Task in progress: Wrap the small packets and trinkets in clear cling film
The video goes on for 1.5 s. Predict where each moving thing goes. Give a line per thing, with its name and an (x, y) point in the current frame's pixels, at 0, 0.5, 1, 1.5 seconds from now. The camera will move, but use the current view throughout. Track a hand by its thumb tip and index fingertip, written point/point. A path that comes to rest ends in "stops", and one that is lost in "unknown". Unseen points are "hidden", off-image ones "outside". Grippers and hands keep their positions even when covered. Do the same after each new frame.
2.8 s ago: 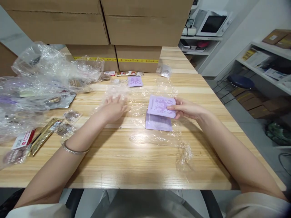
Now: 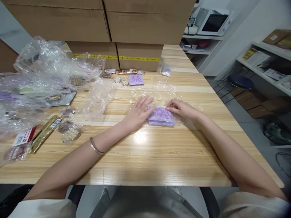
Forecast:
purple packet with printed text: (161, 124) (156, 122) (152, 120) (147, 118)
left hand: (146, 114)/(154, 110) (153, 131)/(161, 114) (147, 114)/(151, 114) unknown
right hand: (166, 109)/(168, 109) (170, 130)/(162, 114) (174, 115)/(169, 116) (178, 109)/(182, 119)

